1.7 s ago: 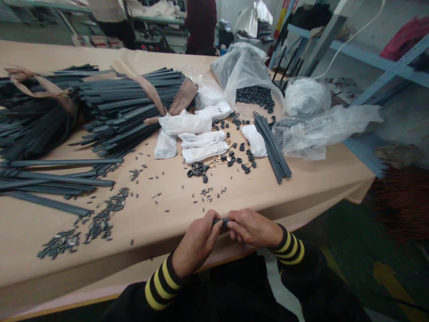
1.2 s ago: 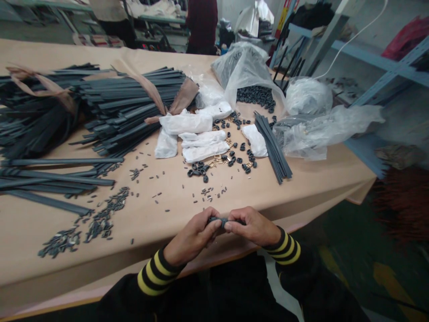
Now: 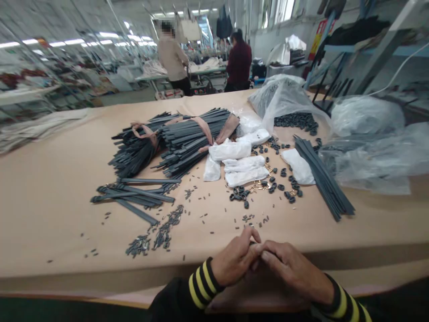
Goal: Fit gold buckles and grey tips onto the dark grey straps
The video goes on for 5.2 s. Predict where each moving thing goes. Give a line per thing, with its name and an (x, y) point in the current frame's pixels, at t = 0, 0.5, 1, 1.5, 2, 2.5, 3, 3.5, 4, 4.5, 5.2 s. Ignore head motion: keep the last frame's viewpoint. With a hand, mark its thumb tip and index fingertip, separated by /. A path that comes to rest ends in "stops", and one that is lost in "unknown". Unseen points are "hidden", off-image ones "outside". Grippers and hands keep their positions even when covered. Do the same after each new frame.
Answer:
dark grey strap: hidden (323, 172) (317, 163) (282, 244) (280, 269) (274, 222) (307, 254) (302, 280) (299, 278) (301, 287) (283, 268)
right hand: (263, 255)/(263, 269) (328, 190)/(326, 191) (327, 188)/(326, 188) (289, 254)/(292, 258) (291, 291)/(292, 291) (355, 231)/(348, 224) (297, 217)/(290, 216) (273, 253)/(268, 261) (278, 246)/(263, 250) (268, 249)/(263, 250) (260, 244)/(256, 245)

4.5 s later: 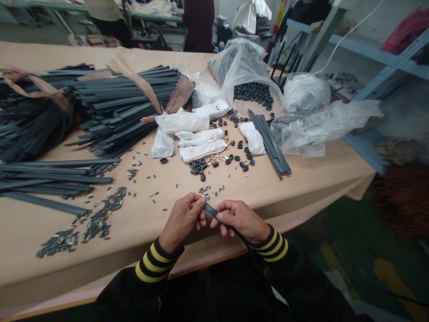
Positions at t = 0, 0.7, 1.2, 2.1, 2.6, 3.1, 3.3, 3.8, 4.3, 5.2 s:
dark grey strap: (243, 238) (229, 228) (246, 222) (249, 218) (246, 225) (238, 226) (236, 219) (255, 222) (257, 224) (255, 228)
small grey loop tip: hidden hidden (203, 160) (218, 199) (223, 209) (222, 207) (222, 202) hidden hidden hidden
gold buckle: hidden hidden hidden hidden hidden hidden hidden (213, 156) (235, 184) (232, 211)
left hand: (210, 199)/(206, 207) (208, 205)/(212, 208) (215, 164)/(215, 164) (220, 199)/(222, 198) (218, 211)/(223, 204) (228, 207)/(223, 216) (222, 198)/(219, 215) (213, 159)/(212, 163) (229, 187)/(228, 190) (226, 202)/(227, 213)
right hand: (217, 215)/(213, 217) (209, 212)/(207, 214) (227, 188)/(224, 193) (230, 203)/(232, 212) (229, 211)/(232, 221) (225, 202)/(223, 204) (223, 202)/(224, 209) (236, 185)/(234, 187) (233, 184)/(231, 189) (229, 215)/(231, 217)

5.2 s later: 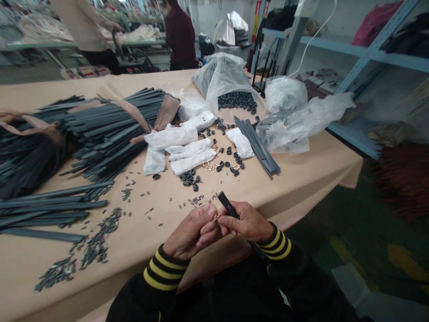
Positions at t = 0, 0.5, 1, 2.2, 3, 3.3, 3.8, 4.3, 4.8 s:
dark grey strap: (245, 231) (242, 227) (242, 230) (248, 228) (297, 183) (300, 180) (271, 218) (245, 229) (242, 230)
gold buckle: (217, 217) (216, 209) (219, 206) (219, 209) (272, 159) (285, 123) (285, 123) hidden hidden
gold buckle: hidden hidden hidden hidden hidden (210, 166) (207, 164) (214, 196) (218, 206)
left hand: (216, 209)/(218, 220) (217, 206)/(216, 220) (221, 213)/(219, 220) (218, 206)/(214, 221) (218, 181)/(218, 182) (210, 166)/(209, 170) (207, 174)/(209, 175) (215, 195)/(213, 196) (217, 200)/(219, 205)
right hand: (219, 221)/(222, 223) (216, 211)/(222, 221) (220, 209)/(223, 218) (222, 215)/(227, 225) (273, 163)/(274, 172) (286, 155)/(287, 159) (247, 186)/(246, 193) (219, 197)/(215, 201) (221, 204)/(221, 213)

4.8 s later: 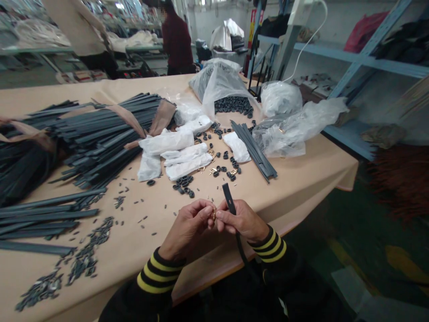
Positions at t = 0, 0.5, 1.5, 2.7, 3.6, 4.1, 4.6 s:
dark grey strap: (239, 240) (241, 224) (245, 243) (243, 245) (241, 245) (241, 241) (239, 246)
gold buckle: (214, 214) (207, 217) (210, 222) (218, 234) stops
left hand: (213, 208)/(215, 213) (213, 218)/(211, 212) (210, 220)/(211, 218) (220, 231)/(217, 231) (217, 236)/(220, 238) (213, 231)/(216, 233) (217, 235)/(220, 235)
right hand: (217, 212)/(217, 221) (221, 222)/(216, 221) (228, 235)/(217, 238) (222, 240)/(222, 236) (216, 241)/(212, 238) (221, 236)/(219, 237) (218, 236)/(223, 231)

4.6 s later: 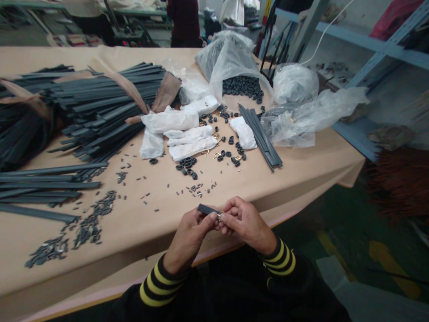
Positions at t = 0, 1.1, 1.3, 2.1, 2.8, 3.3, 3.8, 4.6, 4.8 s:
dark grey strap: (240, 227) (239, 233) (239, 230) (229, 208) (231, 192) (240, 199) (244, 199) (242, 204) (243, 198)
small grey loop tip: hidden hidden hidden hidden (212, 192) (215, 201) (217, 207) (215, 209) (212, 204)
gold buckle: (219, 216) (215, 223) (212, 218) (199, 201) (188, 193) (194, 203) (198, 206) (201, 209) (198, 208)
small grey loop tip: hidden hidden hidden hidden (208, 169) (216, 199) (220, 202) (218, 206) (217, 201)
left hand: (219, 216)/(221, 216) (219, 229)/(216, 230) (215, 220)/(210, 224) (207, 201)/(206, 211) (199, 190)/(198, 204) (204, 201)/(204, 213) (209, 205)/(207, 215) (210, 209)/(210, 215) (208, 206)/(208, 212)
right hand: (220, 217)/(224, 213) (217, 228)/(223, 232) (220, 226)/(218, 230) (210, 200)/(212, 207) (211, 174)/(210, 174) (218, 204)/(216, 210) (217, 209)/(222, 218) (219, 210)/(218, 210) (218, 206)/(215, 208)

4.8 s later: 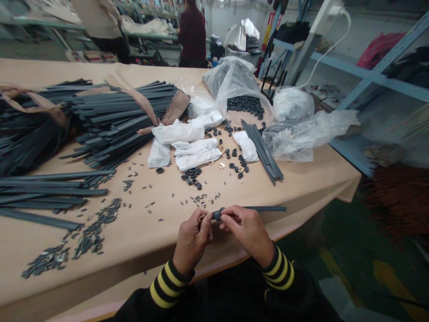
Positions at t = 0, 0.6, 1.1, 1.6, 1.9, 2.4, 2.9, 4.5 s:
dark grey strap: (247, 209) (248, 209) (245, 206) (242, 204) (243, 220) (242, 228) (235, 227) hidden
small grey loop tip: (217, 215) (214, 218) (213, 219) (213, 218) (222, 219) (221, 223) (219, 224) hidden
small grey loop tip: (222, 211) (216, 216) (221, 217) (225, 218) (228, 219) (225, 223) (222, 224) hidden
left hand: (213, 216)/(213, 223) (211, 218)/(215, 226) (210, 216)/(214, 226) (216, 221)/(214, 225) (215, 218)/(213, 224) (221, 222)/(217, 227) (221, 223)/(219, 233) (169, 188)/(171, 183)
right hand: (223, 217)/(220, 219) (216, 220)/(218, 218) (212, 223)/(212, 219) (217, 220)/(214, 221) (232, 215)/(230, 212) (228, 227)/(232, 239) (225, 227)/(231, 238) (262, 160)/(264, 162)

